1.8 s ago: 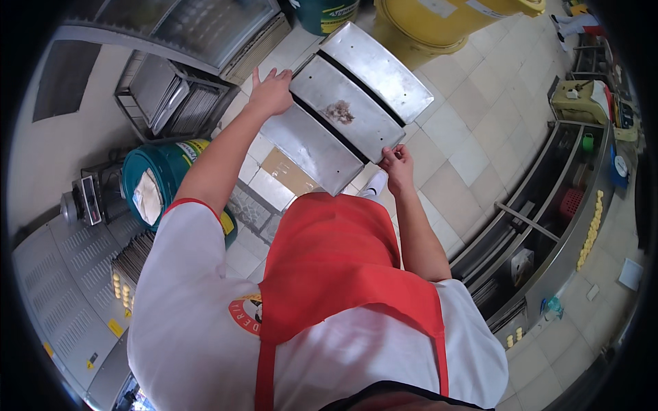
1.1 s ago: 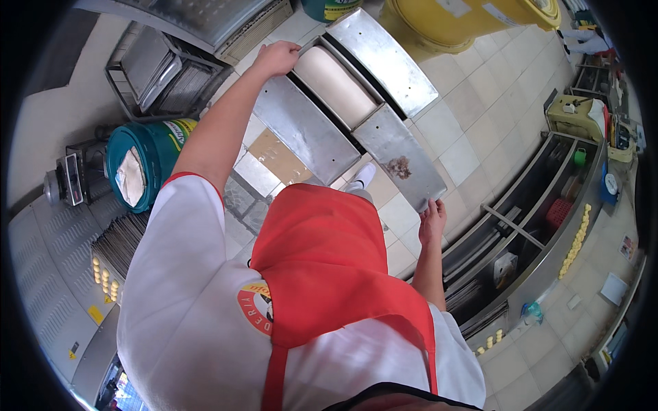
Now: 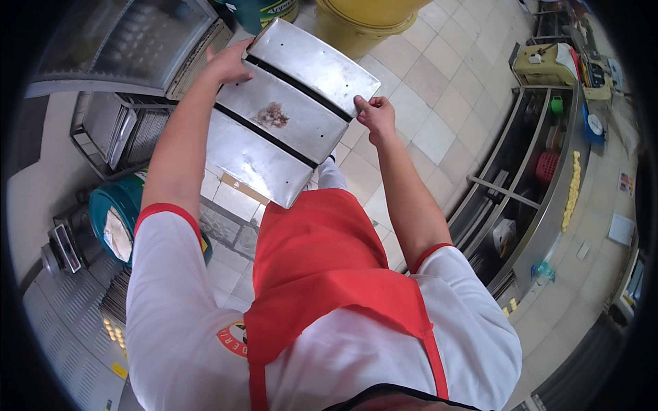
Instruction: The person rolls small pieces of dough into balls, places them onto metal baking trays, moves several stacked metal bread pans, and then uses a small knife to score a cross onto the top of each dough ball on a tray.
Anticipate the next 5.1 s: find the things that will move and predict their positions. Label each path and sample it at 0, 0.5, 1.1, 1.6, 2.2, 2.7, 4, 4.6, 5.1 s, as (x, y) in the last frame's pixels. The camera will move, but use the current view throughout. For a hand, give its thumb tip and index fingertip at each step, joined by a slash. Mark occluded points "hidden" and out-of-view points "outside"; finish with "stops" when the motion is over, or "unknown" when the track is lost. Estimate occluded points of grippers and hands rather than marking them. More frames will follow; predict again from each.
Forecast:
three-loaf metal bread pan: (280, 115) (280, 115) (280, 115) (280, 115) (280, 115) (280, 115) (280, 115) (281, 113) (235, 239)
stained metal pan lid: (280, 113) (280, 113) (280, 113) (280, 113) (280, 113) (280, 113) (280, 113) (280, 111) (234, 237)
shiny metal pan lid: (314, 67) (346, 93) (351, 99) (349, 99) (319, 68) (319, 68) (319, 68) (314, 63) (258, 173)
plain metal pan lid: (255, 161) (255, 161) (255, 161) (255, 161) (255, 161) (255, 163) (277, 174) (249, 155) (220, 284)
left hand: (248, 77)/(250, 39) (237, 87)/(239, 43) (295, 55)/(295, 67) (264, 38)/(255, 46) (193, 107)/(194, 108) (206, 139)/(198, 125) (208, 120)/(206, 118) (229, 166)/(239, 173) (206, 308)/(210, 305)
right hand: (354, 94)/(366, 101) (389, 133)/(390, 126) (394, 140)/(391, 134) (401, 123)/(393, 122) (310, 185)/(318, 183) (302, 182)/(307, 184) (319, 192)/(329, 183) (340, 54)/(352, 45) (258, 163)/(265, 148)

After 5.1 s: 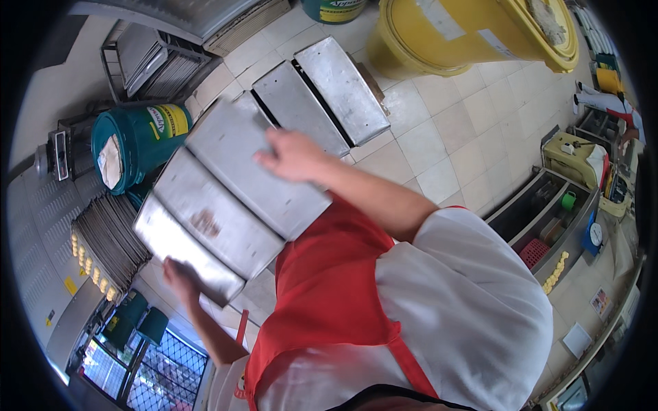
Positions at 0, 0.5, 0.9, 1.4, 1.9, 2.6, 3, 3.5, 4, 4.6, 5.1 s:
three-loaf metal bread pan: (214, 218) (187, 343) (190, 309) (291, 135) (321, 136) hidden hidden hidden hidden hidden hidden
stained metal pan lid: (214, 216) (186, 341) (190, 308) (291, 135) (320, 134) hidden hidden hidden hidden hidden hidden
shiny metal pan lid: (255, 170) (193, 292) (208, 259) (342, 99) (377, 101) hidden hidden hidden hidden hidden hidden
plain metal pan lid: (187, 252) (179, 373) (177, 344) (247, 171) (268, 155) hidden hidden hidden hidden hidden hidden
left hand: (168, 264)/(173, 262) (164, 384)/(165, 381) (161, 353)/(162, 349) (223, 170)/(231, 178) (261, 124)/(272, 116) (527, 285)/(537, 271) (535, 315)/(524, 315) (556, 252)/(558, 251) (532, 295)/(532, 296) (524, 284)/(525, 283) (525, 287)/(523, 289)
right hand: (258, 160)/(271, 146) (197, 288)/(198, 264) (210, 256)/(214, 231) (344, 94)/(364, 78) (340, 162)/(355, 120) (526, 311)/(537, 292) (518, 308)/(518, 298) (523, 305)/(522, 305) (515, 309)/(515, 306) (490, 313)/(491, 314) (490, 310)/(491, 310)

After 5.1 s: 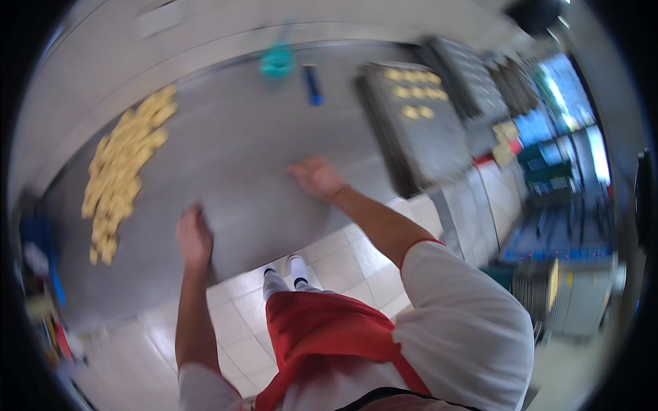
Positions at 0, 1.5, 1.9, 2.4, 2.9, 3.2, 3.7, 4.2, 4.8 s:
yellow dough ball: hidden hidden hidden (389, 119) (399, 94) stops
yellow dough ball: hidden hidden hidden (446, 125) (442, 115) (444, 112) stops
left hand: (202, 219)/(202, 210) (235, 212)/(233, 206) (225, 204)/(221, 194) (400, 125)/(396, 110) (426, 117)/(428, 99) (288, 150)/(278, 136) (117, 243)/(106, 246) (192, 236)/(191, 223) (226, 204)/(224, 199)
right hand: (292, 181)/(285, 175) (281, 209)/(278, 197) (287, 202)/(283, 187) (436, 130)/(437, 121) (437, 120)/(436, 111) (438, 116)/(439, 105) (299, 178)/(289, 165) (215, 241)/(199, 224) (271, 190)/(274, 182)

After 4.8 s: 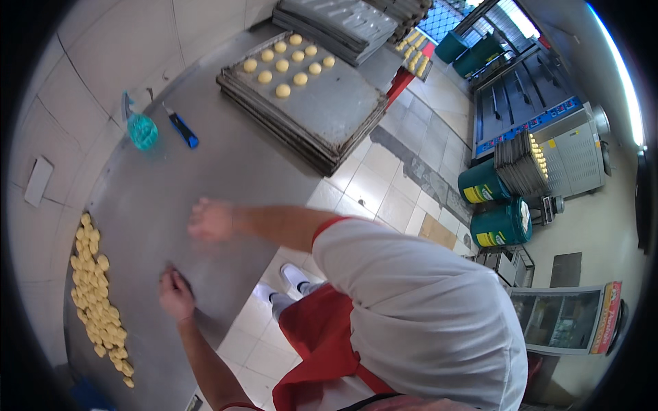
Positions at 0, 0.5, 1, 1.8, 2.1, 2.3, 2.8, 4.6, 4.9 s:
yellow dough ball: hidden hidden hidden hidden hidden hidden (190, 250) (298, 106) (298, 106)
yellow dough ball: hidden hidden hidden hidden hidden hidden (237, 201) (314, 94) (314, 94)
yellow dough ball: hidden hidden hidden hidden hidden hidden hidden (169, 313) (207, 285)
yellow dough ball: hidden hidden hidden hidden hidden hidden hidden (162, 304) (209, 280)
left hand: (179, 278)/(176, 273) (166, 274)/(160, 266) (171, 278)/(166, 270) (188, 260)/(181, 250) (197, 276)/(191, 270) (192, 257)/(186, 248) (200, 247)/(186, 242) (157, 323)/(159, 323) (197, 294)/(195, 295)
right hand: (204, 242)/(202, 233) (204, 230)/(198, 224) (216, 227)/(208, 221) (215, 247)/(209, 244) (229, 244)/(224, 239) (212, 246)/(206, 241) (241, 206)/(234, 198) (187, 307)/(167, 288) (210, 277)/(202, 270)

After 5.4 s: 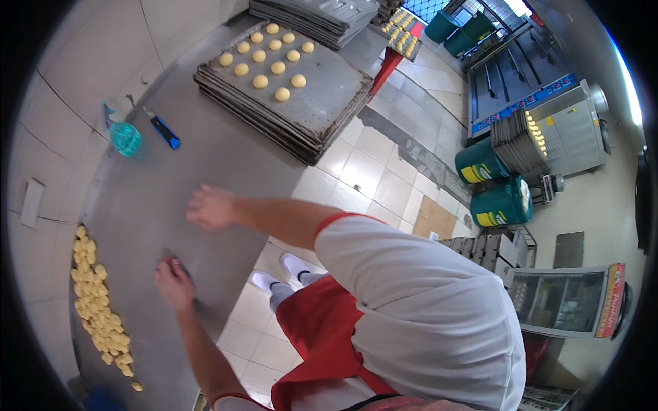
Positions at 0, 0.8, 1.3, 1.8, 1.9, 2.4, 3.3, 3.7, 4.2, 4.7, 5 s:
yellow dough ball: hidden hidden hidden hidden hidden hidden hidden hidden (243, 129) (316, 58) (318, 59)
left hand: (174, 267)/(170, 265) (191, 280)/(184, 274) (185, 266)/(181, 262) (184, 259)/(180, 251) (177, 263)/(172, 256) (185, 267)/(181, 262) (195, 260)/(194, 257) (185, 262)/(176, 253) (249, 135)/(237, 125) (295, 81)/(282, 59) (219, 184)/(198, 174)
right hand: (203, 224)/(200, 221) (218, 236)/(210, 231) (211, 238)/(206, 233) (207, 238)/(201, 235) (205, 225)/(200, 222) (213, 228)/(208, 224) (216, 240)/(213, 233) (217, 239)/(208, 233) (308, 90)/(299, 79) (315, 74)/(307, 61) (307, 79)/(295, 74)

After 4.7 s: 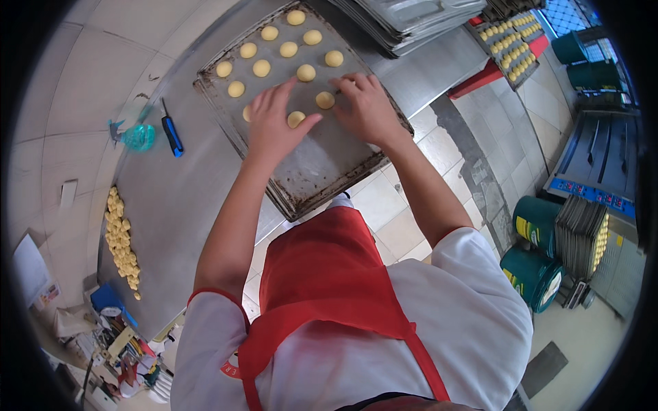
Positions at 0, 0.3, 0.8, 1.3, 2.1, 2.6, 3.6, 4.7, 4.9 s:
yellow dough piece: hidden hidden hidden (152, 300) (146, 200) stops
yellow dough piece: (137, 296) (137, 296) (137, 296) (141, 310) (175, 268) hidden hidden hidden hidden
yellow dough piece: hidden hidden hidden (146, 306) (187, 266) hidden hidden hidden hidden
left hand: (306, 115)/(292, 82) (207, 212)/(189, 201) (143, 287)/(135, 285) (142, 300)/(141, 300) (168, 266)/(172, 262) (178, 237)/(178, 235) (177, 234)/(172, 225) (182, 235)/(177, 229) (190, 232)/(180, 224)
right hand: (341, 105)/(333, 84) (335, 105)/(320, 93) (219, 186)/(209, 176) (186, 237)/(179, 232) (185, 270)/(183, 256) (207, 221)/(201, 217) (205, 218)/(199, 214) (207, 215)/(203, 209) (209, 232)/(205, 226)

